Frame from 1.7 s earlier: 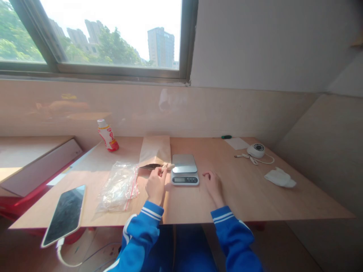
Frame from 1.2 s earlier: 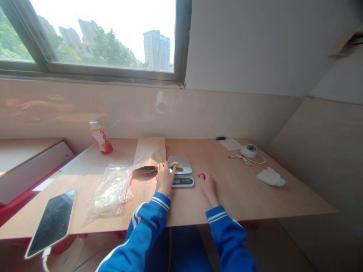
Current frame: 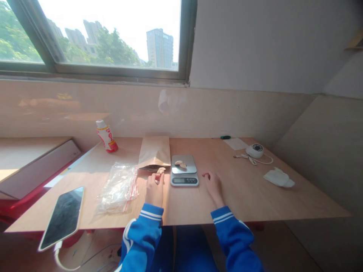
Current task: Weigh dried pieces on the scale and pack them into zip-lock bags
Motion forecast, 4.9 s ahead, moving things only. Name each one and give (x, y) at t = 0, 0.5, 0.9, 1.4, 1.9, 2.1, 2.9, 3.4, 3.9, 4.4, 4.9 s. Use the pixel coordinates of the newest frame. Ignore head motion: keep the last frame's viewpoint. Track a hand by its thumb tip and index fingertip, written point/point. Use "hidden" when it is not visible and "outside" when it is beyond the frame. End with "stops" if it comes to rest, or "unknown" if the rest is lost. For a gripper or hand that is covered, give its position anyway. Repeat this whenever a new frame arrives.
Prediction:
pale curled dried peel piece: (161, 172) (190, 164) (191, 167) stops
large dark-backed dried peel piece: hidden hidden hidden hidden hidden hidden hidden (150, 175) (152, 173) (160, 178) (159, 169)
left hand: (164, 174)/(162, 178) (190, 167)/(189, 168) (163, 169)/(164, 167) (156, 169)/(154, 168) (155, 169)/(150, 167) (155, 169)/(148, 165) (151, 175)/(146, 169) (151, 178)/(147, 171) (154, 175)/(151, 168) (159, 180)/(157, 173) (156, 170)/(151, 166)

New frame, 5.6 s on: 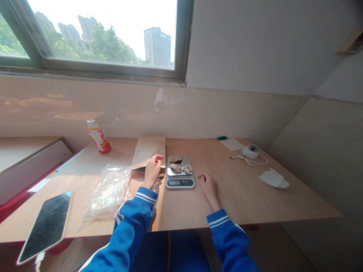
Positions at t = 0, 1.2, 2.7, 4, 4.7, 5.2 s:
large dark-backed dried peel piece: (176, 160) (176, 160) (176, 160) (176, 160) (177, 159) (200, 159)
small brown dried peel piece: hidden hidden hidden hidden (158, 161) (179, 156)
left hand: (160, 161)/(164, 160) (151, 178)/(149, 169) (154, 174)/(155, 173) unknown
right hand: (204, 177)/(199, 178) (204, 177)/(200, 179) (204, 177)/(200, 179) (206, 176)/(201, 175) (179, 158)/(178, 158) (204, 155)/(201, 156)

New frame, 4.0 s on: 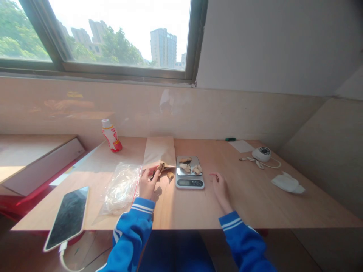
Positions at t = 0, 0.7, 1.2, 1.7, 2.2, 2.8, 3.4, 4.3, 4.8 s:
pale curled dried peel piece: (197, 170) (197, 170) (197, 170) (197, 170) (197, 170) (197, 170) (197, 170) (197, 159) hidden
large dark-backed dried peel piece: (185, 160) (185, 159) (209, 160) (176, 179) (164, 188) (164, 188) hidden hidden hidden
small brown dried peel piece: hidden (168, 161) (188, 156) (188, 161) stops
clear zip-lock bag with red seal: hidden hidden hidden hidden (125, 184) (126, 185) (175, 170) (179, 173) (174, 176)
right hand: (215, 177)/(210, 177) (188, 158)/(187, 159) (214, 156)/(210, 157) (181, 174)/(177, 176) (179, 181)/(175, 180) (212, 188)/(208, 189) (182, 180)/(181, 185) (204, 159)/(198, 156) (186, 168)/(184, 165)

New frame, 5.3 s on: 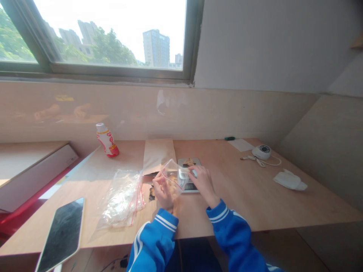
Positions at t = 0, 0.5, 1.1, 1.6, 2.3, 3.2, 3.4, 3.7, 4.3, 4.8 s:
clear zip-lock bag with red seal: (173, 179) (172, 179) (180, 183) (176, 180) (171, 182) (192, 185) (193, 187) (196, 192) stops
left hand: (163, 179)/(165, 178) (162, 179)/(164, 178) (175, 179)/(177, 175) (176, 178)/(174, 172) (159, 182)/(158, 181) (171, 179)/(176, 179) (174, 179)/(178, 179) (180, 180)/(181, 182) stops
right hand: (190, 172)/(188, 171) (187, 166)/(184, 160) (189, 165)/(186, 164) (192, 161)/(191, 158) (178, 189)/(186, 173) (212, 178)/(204, 178) (212, 179)/(205, 179) (216, 183)/(213, 183) stops

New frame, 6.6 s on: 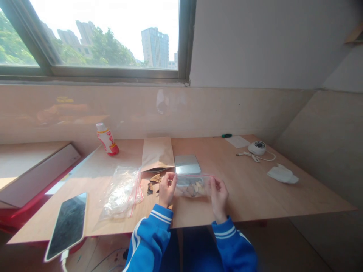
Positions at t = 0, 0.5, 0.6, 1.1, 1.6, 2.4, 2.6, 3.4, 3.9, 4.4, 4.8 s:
clear zip-lock bag with red seal: (193, 186) (193, 187) (192, 187) (192, 187) (193, 187) (191, 189) (191, 189) (191, 191) stops
left hand: (177, 177)/(176, 178) (179, 177)/(180, 178) (179, 177)/(180, 178) (179, 177)/(179, 178) (180, 179)/(179, 176) (180, 179)/(179, 181) (180, 178)/(179, 181) (183, 180)/(182, 181) (183, 181)/(183, 181) (185, 181)/(184, 180) (186, 182)/(184, 184)
right hand: (212, 179)/(212, 179) (211, 179)/(211, 176) (209, 179)/(209, 176) (209, 179)/(207, 179) (208, 180)/(208, 175) (205, 181)/(203, 182) (205, 181)/(203, 183) (201, 183)/(201, 181) (202, 182)/(202, 181) (199, 184)/(198, 181) (198, 184)/(198, 183)

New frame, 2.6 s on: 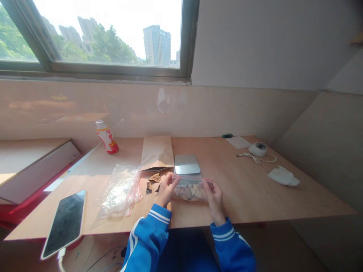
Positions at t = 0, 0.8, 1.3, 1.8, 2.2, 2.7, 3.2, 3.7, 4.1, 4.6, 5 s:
left hand: (179, 178)/(178, 181) (182, 180)/(181, 181) (182, 180)/(182, 181) (184, 181)/(184, 180) (185, 182)/(183, 184) (187, 184)/(185, 181) (187, 184)/(186, 183) (188, 184)/(186, 183) (189, 185)/(188, 185) (180, 177)/(185, 180) (173, 177)/(182, 184)
right hand: (204, 181)/(202, 183) (200, 183)/(200, 181) (201, 182)/(201, 181) (198, 184)/(198, 181) (197, 184)/(197, 183) (196, 185)/(194, 181) (195, 185)/(193, 185) (194, 185)/(193, 184) (194, 185)/(194, 186) (205, 181)/(197, 178) (208, 181)/(199, 183)

